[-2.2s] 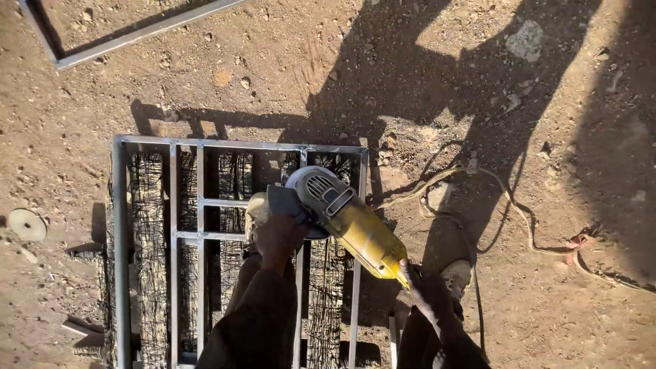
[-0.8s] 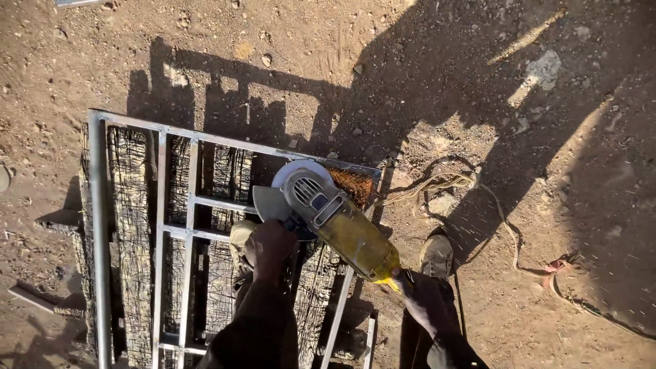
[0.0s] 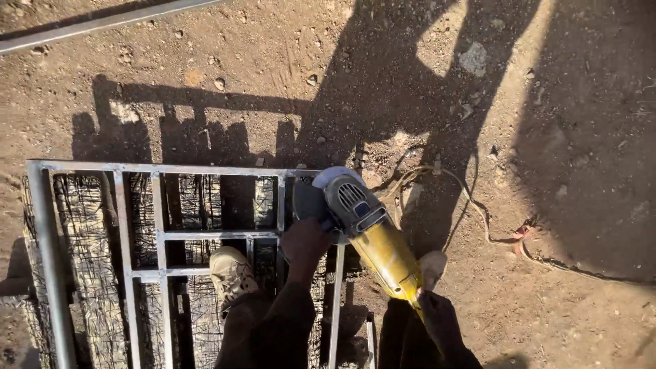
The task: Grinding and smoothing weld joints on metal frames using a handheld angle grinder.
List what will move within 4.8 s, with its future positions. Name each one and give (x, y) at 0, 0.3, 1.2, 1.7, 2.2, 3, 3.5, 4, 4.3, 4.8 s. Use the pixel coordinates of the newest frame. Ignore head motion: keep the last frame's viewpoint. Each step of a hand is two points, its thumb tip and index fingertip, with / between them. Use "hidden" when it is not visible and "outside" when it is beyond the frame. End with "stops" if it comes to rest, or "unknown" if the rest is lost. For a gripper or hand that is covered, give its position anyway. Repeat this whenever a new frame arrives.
yellow angle grinder: (373, 236) (374, 245) (374, 243) (374, 245) (375, 247) (399, 242) (443, 230) (455, 208) (461, 183) (475, 231)
left hand: (330, 235)/(318, 235) (338, 246)/(316, 242) (332, 246)/(316, 247) (338, 241)/(319, 242) (341, 250)/(319, 247) (364, 249)/(350, 254) (426, 214)/(423, 217) (420, 155)/(398, 160) (400, 144)/(392, 150) (411, 136)/(413, 137)
right hand: (420, 291)/(425, 313) (418, 297)/(423, 319) (418, 295)/(420, 317) (415, 299)/(409, 310) (420, 296)/(426, 317) (455, 284)/(466, 305) (487, 248)/(477, 288) (479, 220)/(477, 257) (493, 185)/(495, 224) (482, 234)/(481, 271)

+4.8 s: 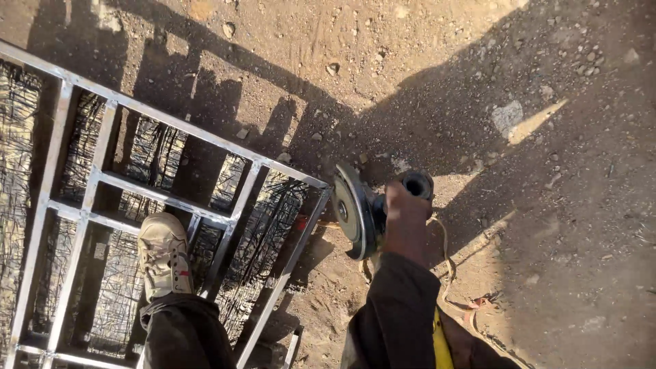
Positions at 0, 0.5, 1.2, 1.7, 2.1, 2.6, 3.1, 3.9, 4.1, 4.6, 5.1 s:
yellow angle grinder: (428, 292) (381, 233) (272, 264) (210, 290) (158, 341) (145, 368) outside (157, 352) outside (87, 367) (65, 347)
left hand: (404, 167)/(405, 168) (326, 235)/(337, 231) (237, 297)/(231, 307) (192, 334)/(205, 339) outside outside outside outside outside outside outside
right hand: (434, 294)/(418, 331) (433, 264)/(407, 275) (339, 272)/(351, 273) (261, 280)/(297, 270) (148, 331)/(191, 292) (150, 353)/(195, 326) (184, 346)/(205, 338) (175, 317)/(213, 300) (123, 358)/(160, 312) (93, 353)/(145, 349) (58, 325)/(88, 323)

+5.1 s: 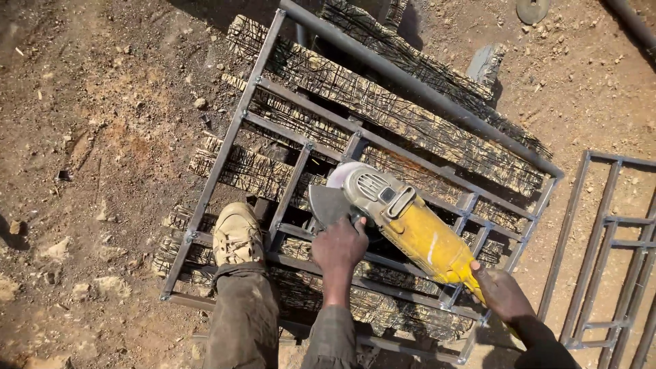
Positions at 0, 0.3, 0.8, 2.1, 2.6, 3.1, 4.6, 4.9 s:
yellow angle grinder: (406, 220) (402, 211) (411, 212) (408, 219) (405, 226) (419, 200) (421, 188) (421, 194)
left hand: (352, 233)/(344, 222) (345, 227)/(342, 220) (353, 226)/(349, 225) (357, 226)/(344, 221) (356, 229)/(340, 225) (369, 198)/(357, 202) (371, 186)/(363, 194) (368, 195)/(360, 198)
right hand: (477, 266)/(486, 296) (473, 254)/(480, 287) (480, 250)/(491, 283) (472, 261)/(487, 287) (462, 261)/(458, 290) (475, 243)/(461, 265) (478, 232)/(468, 262) (475, 239)/(469, 269)

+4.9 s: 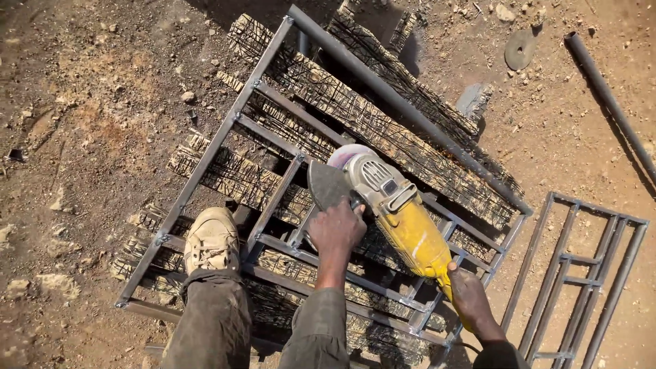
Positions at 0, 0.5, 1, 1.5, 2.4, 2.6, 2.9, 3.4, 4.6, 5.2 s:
yellow angle grinder: (404, 218) (388, 229) (389, 233) (391, 224) (392, 220) (392, 222) (366, 246) (377, 229) (332, 230) (343, 236)
left hand: (353, 214)/(344, 216) (337, 224)/(330, 231) (331, 229)/(331, 235) (345, 222)/(332, 219) (344, 217)/(328, 209) (344, 209)/(335, 214) (317, 247)/(307, 236) (319, 232)/(318, 219) (287, 226)/(271, 216) (295, 228)/(284, 225)
right hand: (453, 266)/(443, 295) (430, 279)/(421, 304) (430, 278)/(412, 296) (438, 265)/(431, 290) (438, 258)/(432, 284) (429, 269)/(413, 291) (410, 287)/(394, 300) (422, 269)/(413, 291) (382, 279)/(381, 305) (387, 287)/(386, 314)

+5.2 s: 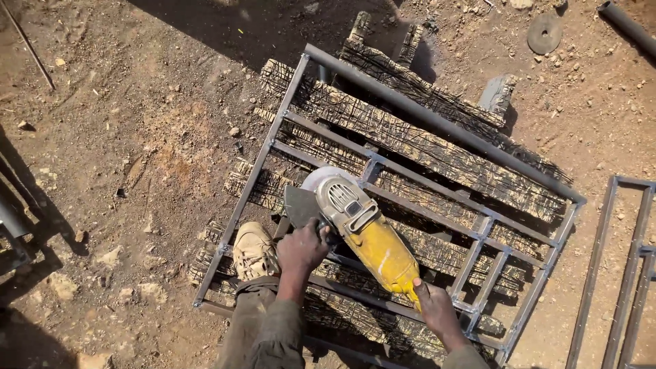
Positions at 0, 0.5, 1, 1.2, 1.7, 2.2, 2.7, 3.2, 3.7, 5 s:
yellow angle grinder: (370, 237) (371, 227) (369, 229) (369, 225) (368, 232) (375, 231) (362, 244) (365, 234) (331, 176) (336, 180)
left hand: (325, 231)/(316, 229) (326, 220)/(314, 228) (321, 229)/(315, 224) (317, 232)/(310, 221) (320, 233)/(313, 229) (326, 232)/(318, 229) (315, 255)/(308, 255) (320, 236)/(311, 233) (276, 211)/(281, 201) (283, 203)/(283, 196)
right hand: (417, 283)/(419, 310) (421, 270)/(420, 297) (427, 266)/(426, 293) (423, 264)/(427, 295) (425, 262)/(424, 271) (431, 266)/(435, 292) (420, 269)/(418, 276) (416, 261)/(425, 262) (396, 194)/(406, 224) (407, 199)/(429, 225)

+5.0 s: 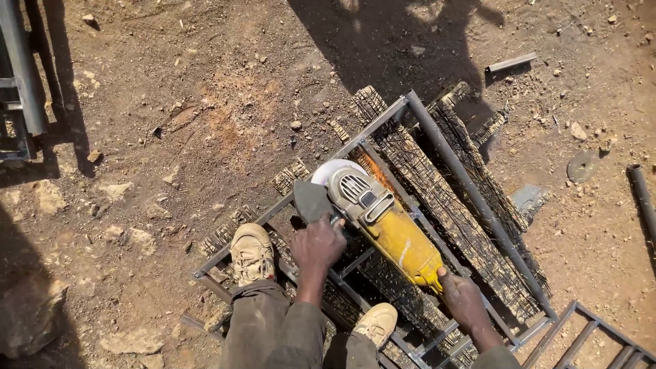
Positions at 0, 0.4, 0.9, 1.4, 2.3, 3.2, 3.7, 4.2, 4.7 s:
yellow angle grinder: (388, 227) (391, 218) (399, 218) (398, 218) (427, 187) (436, 172) (443, 173) (429, 182) (427, 181)
left hand: (334, 227)/(332, 217) (340, 225)/(335, 212) (346, 231)/(339, 219) (348, 232)/(339, 220) (369, 204)/(362, 187) (384, 195)/(373, 187) (392, 196)/(378, 187) (368, 204)/(375, 210) (371, 195)/(367, 194)
right hand: (444, 273)/(451, 302) (454, 262)/(451, 289) (463, 258)/(460, 261) (460, 255)/(452, 262) (499, 232)/(494, 255) (516, 206)/(532, 233) (524, 202)/(532, 205) (502, 214)/(501, 244) (494, 217)/(490, 248)

